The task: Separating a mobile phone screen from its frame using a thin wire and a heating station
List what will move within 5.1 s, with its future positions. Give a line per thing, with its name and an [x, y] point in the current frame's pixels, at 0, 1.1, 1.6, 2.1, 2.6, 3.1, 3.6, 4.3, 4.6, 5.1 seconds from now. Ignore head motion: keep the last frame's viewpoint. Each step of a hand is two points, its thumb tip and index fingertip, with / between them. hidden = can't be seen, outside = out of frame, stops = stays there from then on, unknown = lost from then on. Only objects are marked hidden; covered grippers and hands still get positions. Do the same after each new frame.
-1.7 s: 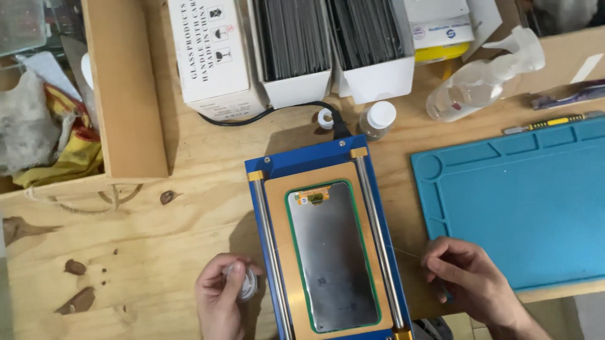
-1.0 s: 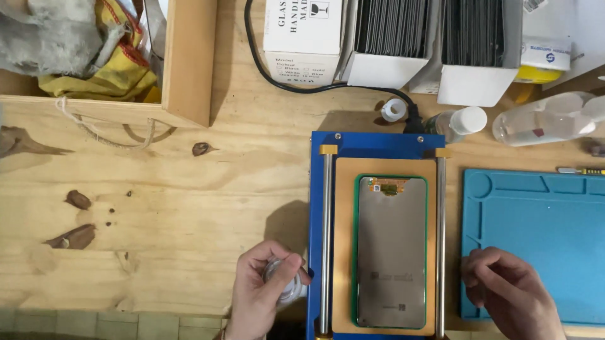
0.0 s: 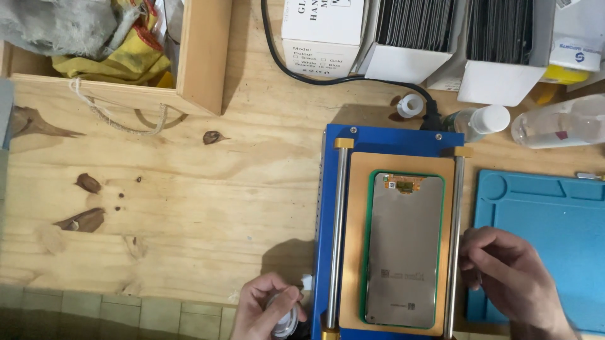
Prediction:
small white spool of cutting wire: [284, 317] [262, 305] [265, 277] [280, 270] [287, 267] [288, 256] [297, 256] [308, 269] [309, 284] [300, 301]
thin metal rod wire handle: [479, 280] [473, 268] [472, 273] [474, 286] [478, 300] [473, 308] [471, 319] hidden hidden hidden
left hand: [297, 293]/[298, 301] [258, 295]/[261, 281] [263, 270]/[259, 256] [279, 259]/[277, 250] [287, 256]/[284, 241] [291, 250]/[293, 233] [300, 245]/[305, 235] [318, 246]/[324, 255] [320, 259]/[323, 269] [313, 274]/[315, 282]
right hand: [476, 252]/[472, 260] [462, 243]/[461, 252] [463, 249]/[461, 258] [469, 262]/[464, 270] [474, 273]/[468, 282] [471, 284]/[468, 291] [467, 293]/[464, 301] [479, 292]/[473, 293] [483, 278]/[479, 285] [486, 267]/[482, 274]

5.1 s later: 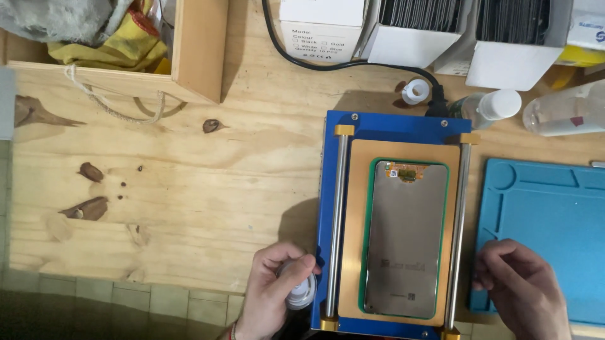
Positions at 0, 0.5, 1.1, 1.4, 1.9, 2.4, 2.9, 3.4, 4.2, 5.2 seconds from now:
small white spool of cutting wire: [299, 287] [288, 297] [271, 306] [264, 309] [254, 288] [257, 253] [276, 250] [280, 247] [296, 242] [297, 256]
left hand: [312, 261]/[314, 268] [299, 272]/[303, 280] [282, 280]/[285, 291] [274, 284]/[278, 292] [246, 270]/[251, 267] [254, 246]/[232, 229] [267, 239]/[262, 235] [277, 237]/[276, 227] [298, 233]/[297, 224] [304, 233]/[303, 244]
right hand: [490, 255]/[486, 263] [486, 248]/[481, 257] [479, 240]/[478, 247] [475, 233]/[470, 240] [469, 235]/[463, 242] [469, 242]/[463, 248] [466, 250]/[464, 258] [468, 261]/[466, 270] [467, 276]/[464, 285] [477, 278]/[474, 289]

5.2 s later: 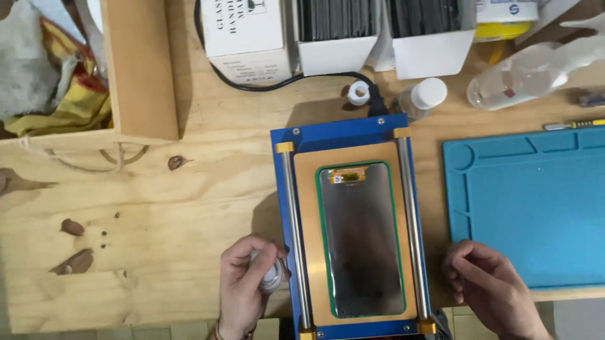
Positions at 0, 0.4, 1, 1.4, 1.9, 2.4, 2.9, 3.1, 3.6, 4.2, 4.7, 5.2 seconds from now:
small white spool of cutting wire: [269, 271] [270, 282] [264, 300] [246, 300] [217, 329] [258, 331] [258, 332] [256, 335] [232, 302] [239, 285] [250, 290] [248, 303]
thin metal rod wire handle: hidden [463, 263] hidden hidden hidden hidden hidden hidden hidden hidden hidden [442, 251]
left hand: [273, 247]/[274, 258] [276, 260]/[280, 267] [269, 276]/[269, 283] [248, 280]/[257, 285] [214, 310]/[223, 308] [257, 306]/[266, 312] [256, 304]/[269, 312] [254, 309]/[266, 315] [218, 295]/[220, 280] [242, 285]/[233, 271] [252, 280]/[238, 269] [250, 276]/[255, 279]
right hand: [456, 258]/[454, 270] [459, 238]/[458, 252] [451, 227]/[449, 240] [439, 224]/[436, 233] [442, 224]/[439, 233] [439, 222]/[435, 230] [434, 221]/[435, 231] [431, 221]/[430, 231] [427, 222]/[427, 232] [428, 226]/[427, 235] stops

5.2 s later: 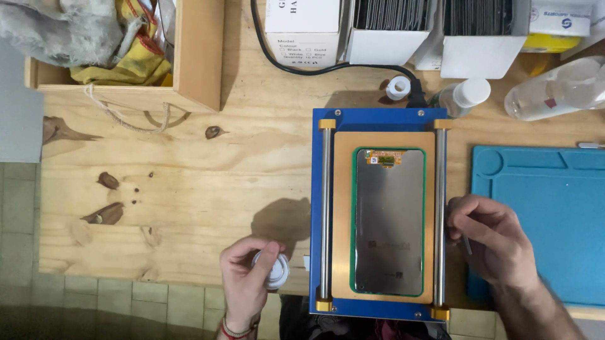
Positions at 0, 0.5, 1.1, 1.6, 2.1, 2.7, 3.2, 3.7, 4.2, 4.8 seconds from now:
small white spool of cutting wire: [272, 269] [285, 270] [282, 248] [292, 250] [297, 259] [291, 281] [282, 291] [276, 301] [259, 281] [272, 252]
thin metal rod wire handle: [467, 246] [471, 260] [479, 275] [488, 285] hidden hidden hidden hidden hidden hidden
left hand: [277, 244]/[281, 249] [293, 246]/[295, 254] [301, 243]/[301, 228] [300, 233]/[308, 235] [306, 234]/[316, 248] [299, 255]/[307, 267] [288, 267]/[299, 278] [284, 275]/[293, 289] [250, 266]/[260, 267] [270, 241]/[263, 237]
right hand: [458, 221]/[455, 227] [468, 230]/[463, 246] [478, 248]/[475, 258] [487, 259]/[485, 266] [486, 258]/[485, 267] [481, 229]/[478, 241] [468, 226]/[466, 232] [457, 221]/[454, 232] [453, 223]/[451, 232] [459, 241]/[456, 248]

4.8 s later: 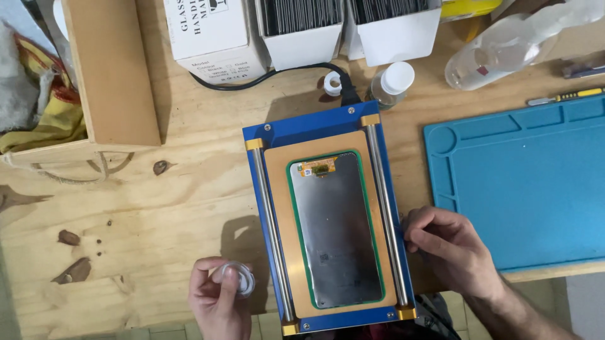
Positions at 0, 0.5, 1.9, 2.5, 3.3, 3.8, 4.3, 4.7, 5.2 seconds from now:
small white spool of cutting wire: [236, 280] [245, 274] [255, 275] [262, 293] [256, 313] [251, 322] [248, 328] [237, 319] [228, 286]
left hand: [232, 270]/[226, 266] [245, 263]/[238, 256] [248, 249]/[261, 256] [261, 263]/[273, 267] [257, 285]/[266, 289] [250, 293]/[262, 297] [246, 300]/[258, 304] [225, 304]/[237, 299] [217, 279]/[213, 280]
right hand: [414, 233]/[413, 240] [424, 245]/[422, 254] [443, 267]/[440, 276] [458, 241]/[451, 250] [436, 217]/[432, 228] [423, 217]/[418, 223] [411, 215]/[408, 224] [404, 219]/[406, 228] [408, 218]/[409, 229]

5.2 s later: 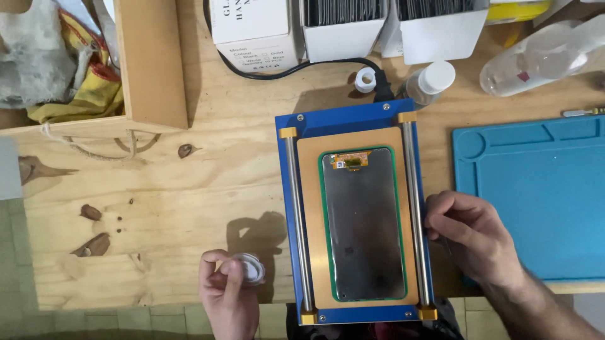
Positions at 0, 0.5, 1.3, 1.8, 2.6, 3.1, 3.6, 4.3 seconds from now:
small white spool of cutting wire: [246, 270] [254, 262] [263, 257] [267, 250] [277, 270] [272, 283] [266, 295] [264, 302]
thin metal rod wire handle: [447, 248] [455, 258] [459, 284] [464, 292] [477, 271] hidden hidden [448, 245]
left hand: [236, 263]/[231, 264] [253, 254]/[246, 244] [265, 245]/[265, 237] [264, 239]/[268, 232] [280, 247]/[276, 259] [274, 261]/[271, 269] [269, 273]/[267, 281] [265, 280]/[265, 292]
right hand: [435, 218]/[434, 229] [448, 230]/[445, 240] [456, 257]/[454, 267] [461, 268]/[458, 274] [476, 251]/[475, 256] [469, 231]/[466, 241] [451, 228]/[453, 238] [442, 218]/[441, 227]

